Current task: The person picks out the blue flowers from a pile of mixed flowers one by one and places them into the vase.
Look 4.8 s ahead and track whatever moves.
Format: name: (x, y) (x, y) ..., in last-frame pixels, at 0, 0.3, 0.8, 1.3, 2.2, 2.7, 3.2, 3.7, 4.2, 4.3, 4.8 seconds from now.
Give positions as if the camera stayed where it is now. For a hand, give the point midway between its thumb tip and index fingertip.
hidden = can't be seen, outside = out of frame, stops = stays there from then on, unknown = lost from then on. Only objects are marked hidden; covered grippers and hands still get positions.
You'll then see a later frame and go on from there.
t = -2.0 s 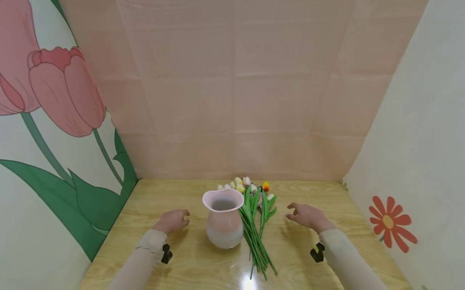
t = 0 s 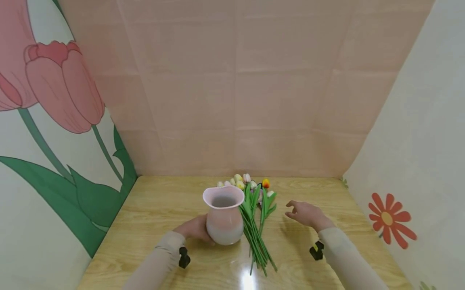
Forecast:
yellow tulip: (254, 215) (254, 215) (254, 215) (254, 215) (254, 215) (254, 216) (265, 210) (287, 197) (301, 199) (300, 202) (298, 217)
right hand: (297, 211) (296, 210) (298, 210) (293, 209) (262, 221) (266, 217) (272, 205) (294, 188) (307, 191) (308, 195) (307, 208)

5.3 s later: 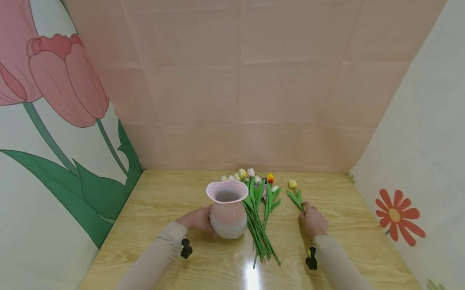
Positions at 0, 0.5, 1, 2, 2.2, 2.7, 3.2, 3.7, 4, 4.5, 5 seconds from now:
yellow tulip: (255, 205) (255, 205) (255, 205) (255, 205) (255, 206) (257, 203) (261, 191) (284, 184) (295, 188) (306, 201) (307, 212)
right hand: (314, 209) (303, 194) (272, 195) (269, 206) (268, 202) (267, 198) (271, 186) (294, 178) (304, 182) (315, 194) (316, 203)

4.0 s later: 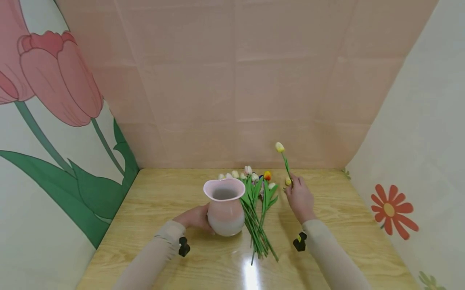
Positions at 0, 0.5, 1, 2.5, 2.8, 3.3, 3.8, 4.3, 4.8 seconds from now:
yellow tulip: (293, 185) (304, 197) (305, 209) stops
right hand: (302, 179) (313, 191) (313, 200) (275, 192) (267, 202) (265, 207) (267, 205) (267, 200) (270, 194)

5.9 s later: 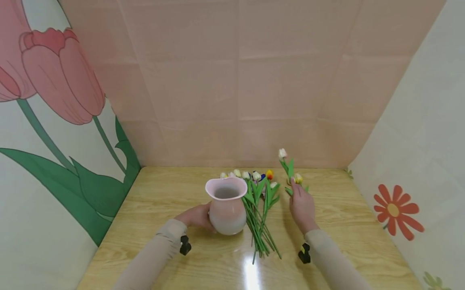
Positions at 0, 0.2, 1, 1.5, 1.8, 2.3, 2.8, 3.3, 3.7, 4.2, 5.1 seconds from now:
pinkish-white tulip: (296, 191) (298, 194) (303, 204) stops
light blue tulip: hidden hidden hidden hidden hidden hidden hidden hidden hidden (261, 209) (285, 193)
right hand: (304, 186) (306, 189) (313, 197) (317, 199) (319, 201) (319, 200) (300, 193) (273, 203) (269, 208) (267, 203) (292, 184)

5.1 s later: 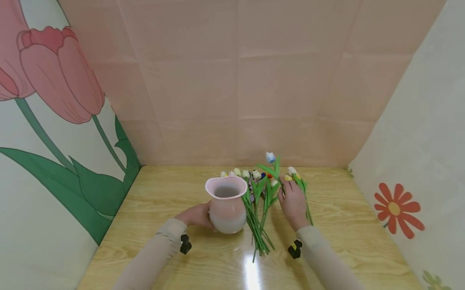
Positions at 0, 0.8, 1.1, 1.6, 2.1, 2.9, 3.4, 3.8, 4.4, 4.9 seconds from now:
light blue tulip: (285, 192) (312, 201) (316, 207) (315, 210) stops
pale pink tulip: hidden hidden hidden hidden hidden hidden hidden (251, 210) (254, 204) (271, 185)
right hand: (292, 183) (321, 190) (327, 194) (324, 199) (323, 201) (287, 187) (264, 200) (259, 204) (263, 198) (278, 181)

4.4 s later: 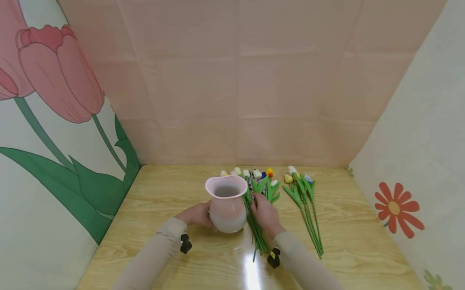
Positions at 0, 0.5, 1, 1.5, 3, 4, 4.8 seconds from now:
pale pink tulip: (254, 203) (271, 184) (298, 179) (319, 185) (314, 206) stops
right hand: (264, 197) (279, 181) (308, 176) (329, 181) (324, 200) (277, 196) (269, 199)

